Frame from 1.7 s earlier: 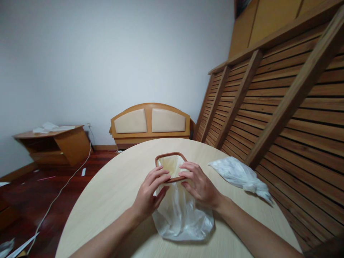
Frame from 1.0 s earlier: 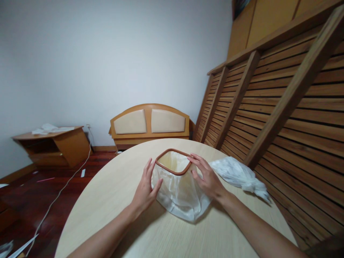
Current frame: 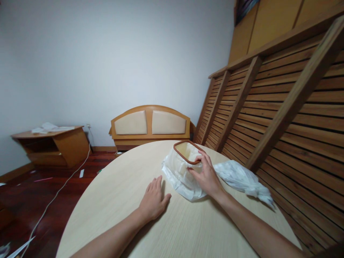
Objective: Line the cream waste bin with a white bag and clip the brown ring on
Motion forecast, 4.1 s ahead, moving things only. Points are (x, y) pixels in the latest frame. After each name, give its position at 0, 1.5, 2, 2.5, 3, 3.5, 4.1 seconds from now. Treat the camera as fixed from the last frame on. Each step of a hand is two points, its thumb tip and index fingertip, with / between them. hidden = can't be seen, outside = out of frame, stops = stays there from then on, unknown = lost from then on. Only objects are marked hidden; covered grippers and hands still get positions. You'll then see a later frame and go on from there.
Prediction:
cream waste bin: (187, 170) (206, 149) (207, 150) (213, 150) (213, 150) (213, 150) (207, 147)
brown ring: (189, 152) (207, 137) (209, 138) stops
empty white plastic bag: (182, 177) (203, 155) (204, 155) (208, 155) (208, 155) (208, 155) (202, 154)
right hand: (190, 167)/(195, 162) (206, 146)/(211, 142) (207, 146)/(211, 141) (195, 162)/(197, 151) (185, 187)/(185, 176) (184, 193)/(184, 178) (205, 145)/(205, 139)

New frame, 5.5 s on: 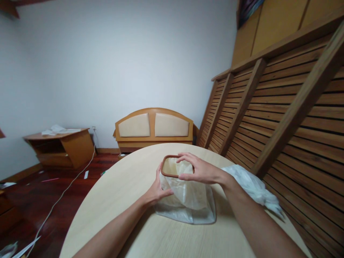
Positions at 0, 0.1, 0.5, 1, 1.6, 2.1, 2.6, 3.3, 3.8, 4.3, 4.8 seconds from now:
cream waste bin: (180, 183) (180, 184) (181, 187) (182, 187) (181, 185) (169, 176) stops
brown ring: (177, 166) (178, 167) (180, 172) (181, 173) (190, 156) (203, 161) (202, 168) (191, 171) stops
empty white plastic bag: (186, 199) (187, 200) (187, 202) (188, 202) (185, 199) (175, 187) (174, 187) (173, 186) (172, 165) (196, 174) (188, 206)
right hand: (179, 179)/(177, 164) (179, 181)/(176, 162) (182, 193)/(174, 159) (183, 195)/(175, 163) (189, 173)/(187, 146) (196, 165)/(204, 157) (194, 171)/(201, 166) (191, 171)/(191, 173) (196, 144)/(194, 145) (229, 148)/(226, 151) (192, 167)/(194, 169)

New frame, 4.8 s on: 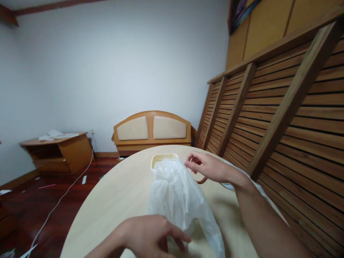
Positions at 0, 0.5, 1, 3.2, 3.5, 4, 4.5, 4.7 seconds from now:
empty white plastic bag: (177, 197) (174, 191) (168, 184) (116, 180) stops
white plastic bag with rubbish: (245, 178) (245, 178) (245, 178) hidden (211, 163) (196, 177) (178, 220) (176, 220)
left hand: outside/(192, 249) (160, 176)/(156, 176) (159, 196)/(160, 186) (130, 182)/(126, 169) (136, 170)/(131, 158) (170, 197)/(171, 181) (172, 192)/(169, 194) (170, 190)/(167, 194)
right hand: (183, 165)/(186, 167) (176, 158)/(177, 158) (178, 187)/(160, 178) unknown

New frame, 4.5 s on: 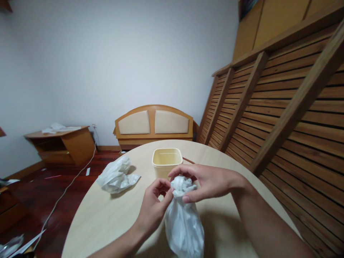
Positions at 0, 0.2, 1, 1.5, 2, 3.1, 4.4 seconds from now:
white plastic bag with rubbish: (183, 219) (181, 219) (184, 217) (183, 209) (178, 217) (172, 197) (180, 172)
left hand: (176, 188)/(172, 190) (173, 186)/(170, 190) (171, 185)/(171, 189) (170, 185)/(169, 175) (175, 186)/(174, 175) (166, 183)/(158, 160) (128, 144)/(126, 135)
right hand: (182, 205)/(168, 181) (184, 197)/(169, 181) (187, 178)/(172, 169) (177, 184)/(174, 176) (169, 183)/(169, 150) (173, 171)/(179, 162) (218, 124)/(217, 120)

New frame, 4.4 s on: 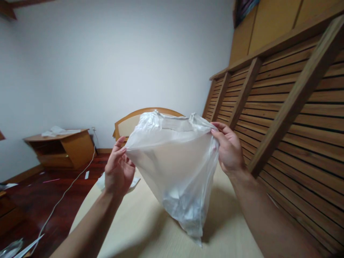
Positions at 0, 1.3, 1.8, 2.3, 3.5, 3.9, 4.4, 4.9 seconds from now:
cream waste bin: (162, 161) (162, 161) hidden hidden (168, 169) (166, 170) (171, 176) (171, 176)
white plastic bag with rubbish: (175, 172) (178, 177) (176, 175) (173, 179) (174, 128) (168, 145) (171, 146) (166, 150)
left hand: (129, 147)/(127, 139) (179, 156)/(178, 150) (151, 142)/(145, 139) (166, 185)/(166, 173) (165, 166)/(164, 168) (161, 158)/(154, 148) (168, 152)/(165, 144) (167, 150)/(166, 144)
right hand: (210, 129)/(209, 125) (186, 165)/(182, 153) (200, 160)/(197, 160) (174, 217)/(177, 182) (183, 119)/(180, 120) (166, 136)/(166, 135) (163, 138)/(162, 135) (171, 163)/(168, 150)

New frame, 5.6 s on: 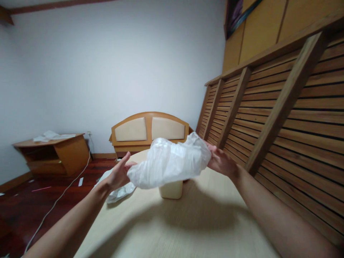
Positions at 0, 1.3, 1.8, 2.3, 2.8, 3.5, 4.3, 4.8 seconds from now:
white plastic bag with rubbish: (170, 163) (172, 191) (174, 175) (169, 167) (167, 174) (173, 178) (171, 176) (168, 173)
left hand: (132, 151)/(140, 173) (154, 174)/(154, 170) (165, 154)/(162, 156) unknown
right hand: (211, 146)/(192, 149) (194, 172)/(192, 169) (181, 152)/(174, 147) (184, 152)/(183, 153) (182, 176)/(185, 176) (189, 169)/(190, 165) (190, 170)/(186, 160) (188, 165)/(187, 166)

